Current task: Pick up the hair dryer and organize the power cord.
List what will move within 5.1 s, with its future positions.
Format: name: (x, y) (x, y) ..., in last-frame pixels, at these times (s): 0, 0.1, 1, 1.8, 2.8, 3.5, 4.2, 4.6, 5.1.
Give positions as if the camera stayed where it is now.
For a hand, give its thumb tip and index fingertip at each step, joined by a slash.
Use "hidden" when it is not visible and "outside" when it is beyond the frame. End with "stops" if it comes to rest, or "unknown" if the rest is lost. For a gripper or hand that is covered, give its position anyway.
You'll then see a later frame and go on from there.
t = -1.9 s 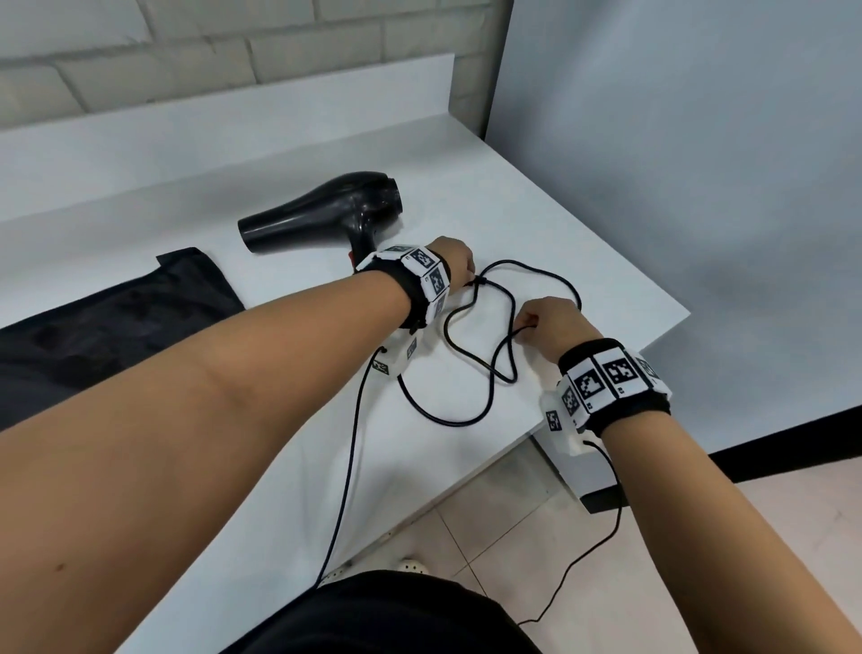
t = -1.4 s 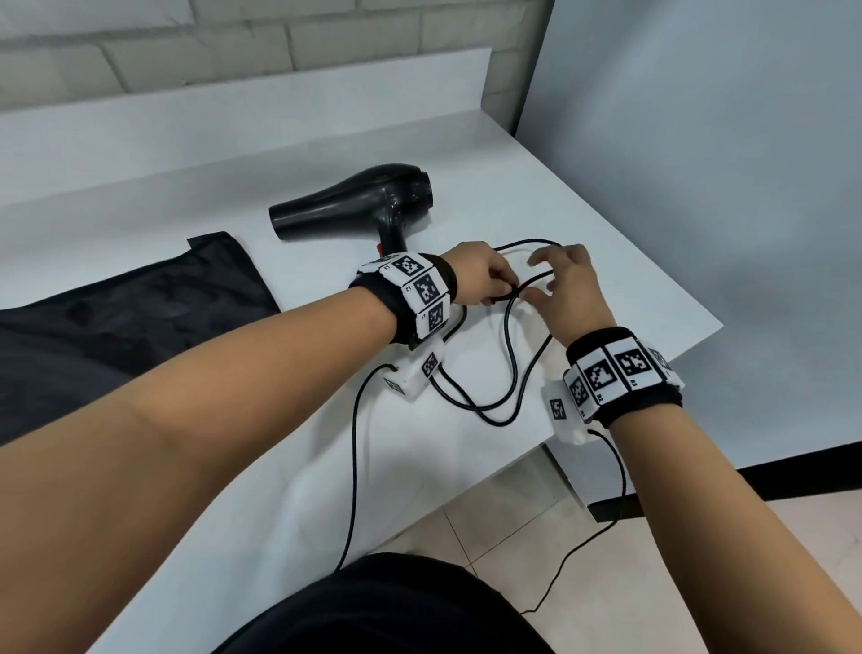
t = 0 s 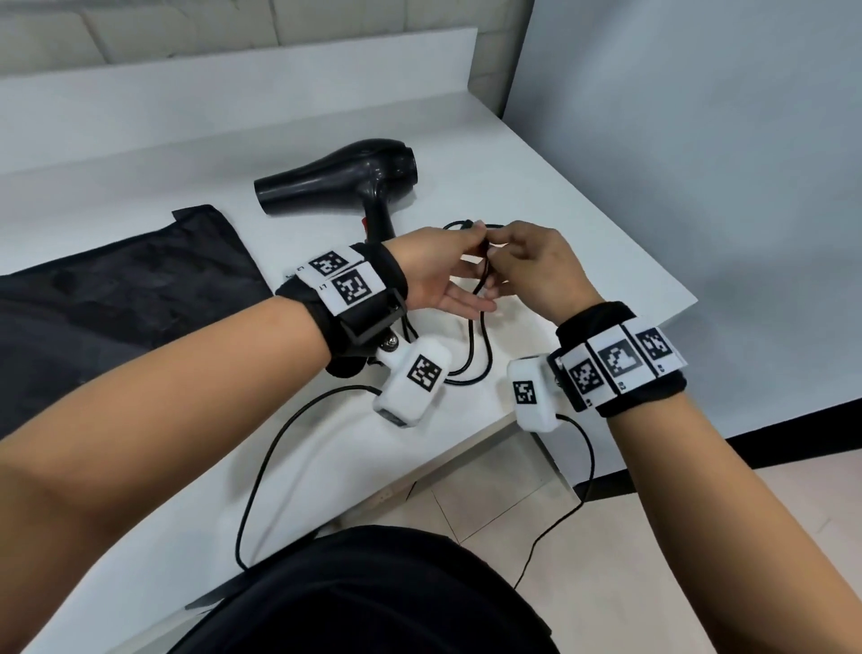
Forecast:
black hair dryer: (358, 174) (358, 174) (358, 174) (356, 173) (352, 221) (358, 266) (272, 228) (343, 222) (298, 202)
black power cord with plug: (482, 317) (471, 315) (567, 237) (572, 219) (498, 102) outside (327, 20) (299, 39) outside
left hand: (492, 226)/(504, 263) (472, 222)/(482, 248) (417, 260)/(429, 268) (386, 294)/(417, 276) (382, 33)/(373, 116) outside outside outside outside
right hand: (495, 249)/(482, 241) (488, 244)/(470, 231) (556, 313)/(567, 313) (444, 304)/(427, 314) (342, 197)/(349, 168) outside (347, 121)/(331, 124) (364, 166)/(328, 138) outside

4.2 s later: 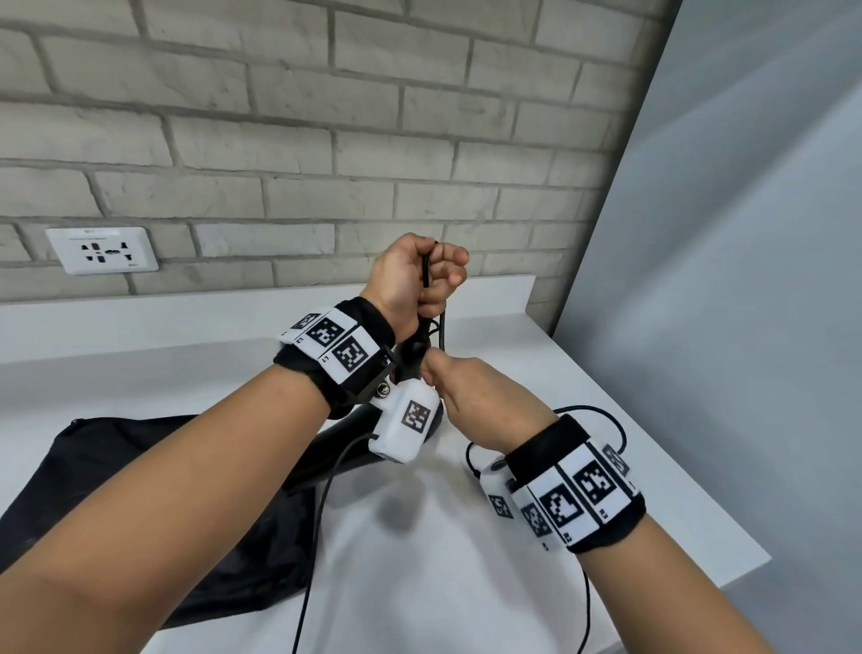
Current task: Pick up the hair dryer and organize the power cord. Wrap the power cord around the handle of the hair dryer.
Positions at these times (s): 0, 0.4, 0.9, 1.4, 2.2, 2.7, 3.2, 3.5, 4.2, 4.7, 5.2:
black hair dryer: (364, 434) (418, 434) (386, 413) (377, 462) (399, 461) (409, 432) (381, 456) (411, 469) (418, 457) (417, 436) (427, 468)
black power cord with plug: (442, 324) (422, 333) (399, 285) (422, 237) (423, 248) (429, 283) (454, 264) (459, 248) (442, 270) (446, 278) (468, 287)
left hand: (430, 244)/(460, 264) (386, 198)/(427, 195) (413, 204)/(445, 202) (406, 204)/(454, 281) (425, 216)/(484, 222) (419, 201)/(436, 201) (454, 218)/(490, 295) (457, 215)/(479, 291) (430, 212)/(480, 227) (442, 208)/(463, 231) (474, 222)/(493, 333)
right hand: (442, 379)/(432, 383) (450, 414)/(425, 385) (410, 280)/(404, 286) (462, 212)/(446, 220) (476, 348)/(459, 340) (471, 368)/(459, 361) (483, 230)/(472, 241) (489, 246)/(471, 246) (467, 315)/(455, 316) (475, 312)/(463, 312) (469, 258)/(476, 250)

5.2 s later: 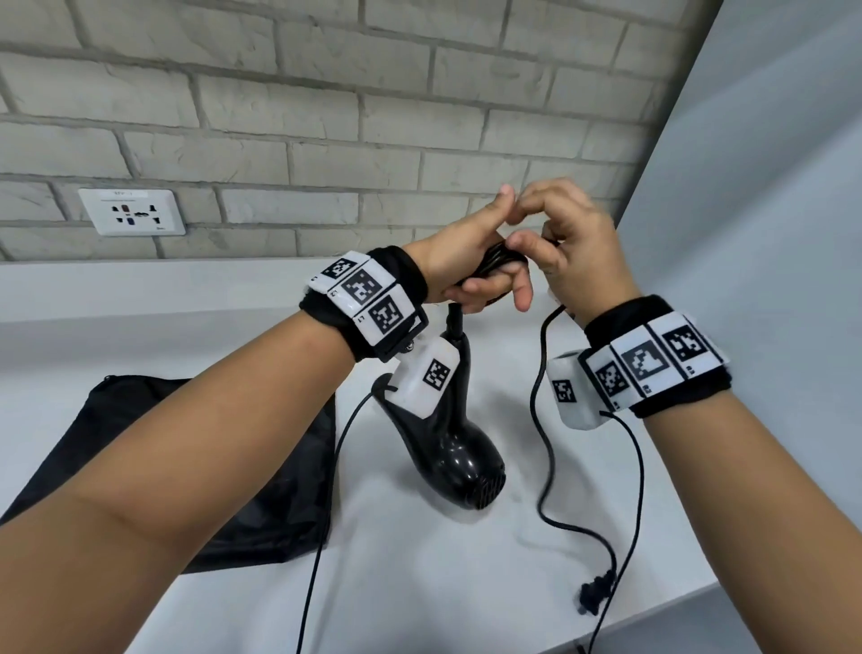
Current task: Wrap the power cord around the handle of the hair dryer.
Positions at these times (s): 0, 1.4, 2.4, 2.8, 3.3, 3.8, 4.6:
black hair dryer: (447, 438) (474, 413) (438, 444) (444, 443) (454, 445) (444, 452) (429, 442)
black power cord with plug: (498, 256) (533, 232) (520, 251) (518, 277) (521, 247) (520, 259) (520, 257)
left hand: (508, 188)/(522, 305) (496, 240)/(505, 264) (514, 209)/(515, 246) (521, 211)/(521, 249) (511, 189)/(517, 241) (518, 203)/(512, 248) (514, 196)/(511, 249)
right hand: (502, 224)/(508, 217) (564, 199)/(571, 234) (549, 235)/(527, 197) (530, 222)/(533, 237) (542, 215)/(530, 241) (546, 210)/(529, 249) (535, 206)/(524, 242)

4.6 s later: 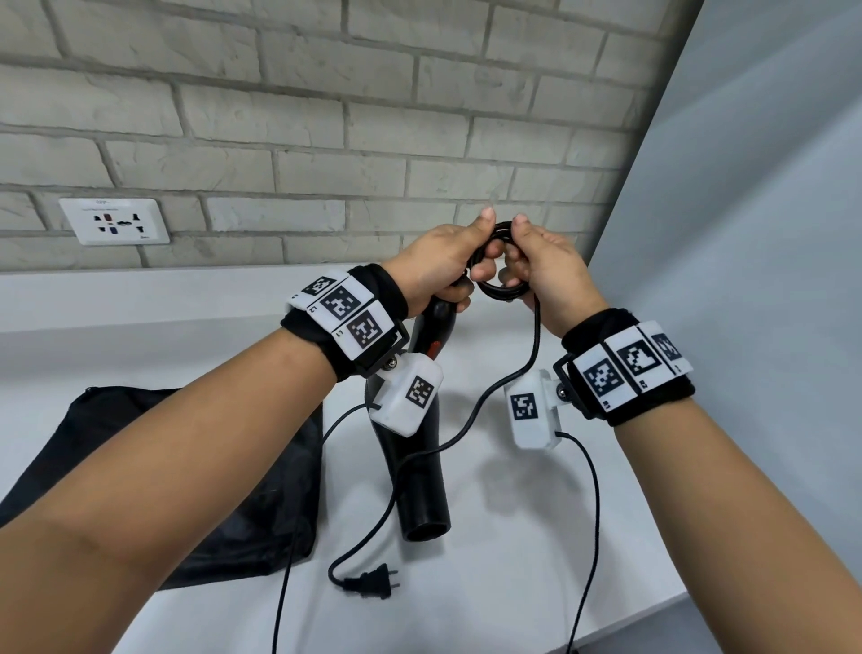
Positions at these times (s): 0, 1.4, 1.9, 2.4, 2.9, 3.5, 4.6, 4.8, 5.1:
black hair dryer: (412, 449) (399, 418) (421, 451) (406, 457) (418, 442) (425, 453) (427, 446) (425, 454) (433, 445)
black power cord with plug: (501, 263) (427, 237) (463, 275) (453, 274) (449, 260) (459, 271) (455, 275) (461, 274) (462, 272)
left hand: (494, 203)/(491, 256) (392, 202)/(394, 239) (435, 229)/(437, 269) (430, 230)/(428, 272) (419, 223)/(426, 262) (436, 242)/(448, 280) (438, 244)/(443, 276) (443, 244)/(447, 275) (444, 240)/(451, 270)
right hand: (515, 212)/(505, 248) (589, 297)/(569, 292) (492, 462)/(466, 411) (511, 431)/(495, 427) (509, 365)/(499, 372) (522, 254)/(533, 252) (482, 297)/(472, 287) (481, 289)/(479, 284) (478, 284)/(485, 291)

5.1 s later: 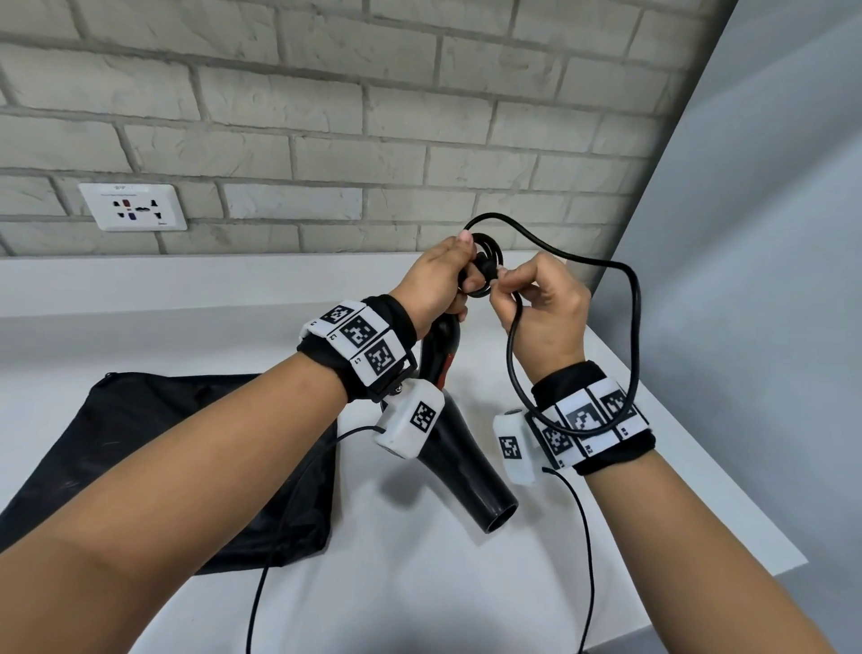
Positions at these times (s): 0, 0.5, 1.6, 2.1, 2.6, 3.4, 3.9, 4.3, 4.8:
black hair dryer: (451, 442) (447, 458) (445, 465) (453, 474) (441, 455) (441, 474) (462, 487) (487, 462) (465, 458)
black power cord with plug: (486, 264) (497, 275) (496, 300) (498, 295) (484, 261) (492, 278) (522, 286) (539, 273) (523, 272)
left hand: (467, 230)/(475, 262) (481, 243)/(485, 273) (491, 260)/(486, 296) (500, 285)/(502, 295) (483, 251)/(469, 253) (496, 266)/(494, 281) (532, 249)/(512, 268) (548, 215)/(529, 258) (524, 211)/(507, 261)
right hand: (502, 277)/(510, 285) (514, 269)/(510, 262) (490, 302)/(505, 293) (507, 328)/(494, 288) (547, 389)/(529, 384) (490, 305)/(483, 286) (534, 357)/(527, 368) (533, 319)/(518, 298) (509, 280)/(507, 294)

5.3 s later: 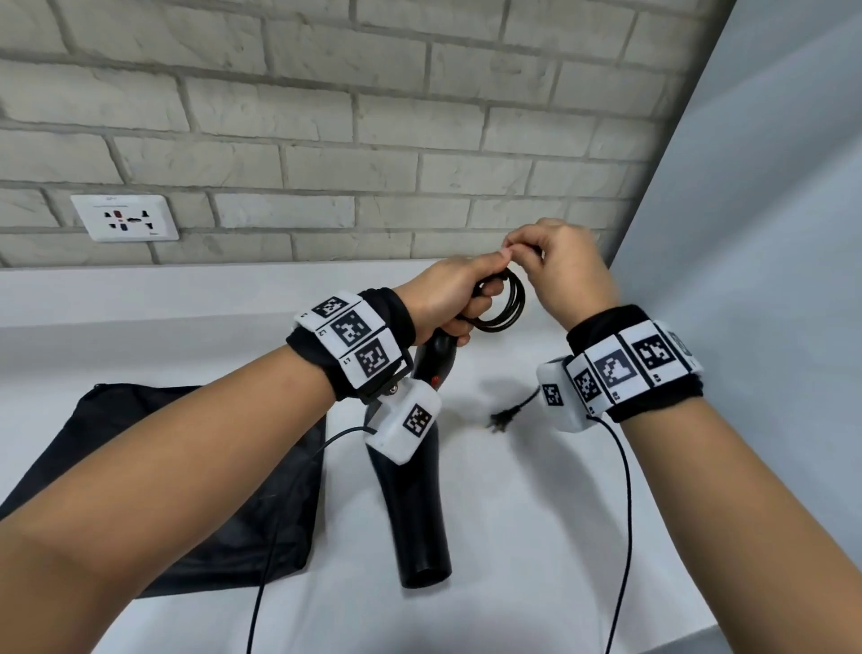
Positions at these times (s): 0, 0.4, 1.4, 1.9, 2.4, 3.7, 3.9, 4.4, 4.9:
black hair dryer: (408, 479) (421, 479) (457, 464) (448, 464) (447, 467) (450, 483) (454, 487) (454, 498) (446, 482)
black power cord with plug: (501, 301) (503, 292) (489, 287) (477, 294) (471, 293) (480, 297) (486, 299) (501, 315) (482, 295)
left hand: (507, 248)/(484, 288) (505, 238)/(509, 289) (491, 246)/(475, 277) (475, 248)/(461, 283) (462, 249)/(455, 286) (470, 249)/(469, 282) (477, 253)/(479, 279) (495, 257)/(493, 287) (473, 235)/(460, 274)
right hand: (510, 245)/(500, 246) (516, 241)/(502, 248) (497, 304)/(498, 309) (552, 439)/(554, 410) (556, 439)/(556, 434) (511, 292)/(496, 279) (510, 298)/(501, 298) (502, 301)/(492, 274) (504, 397)/(492, 379)

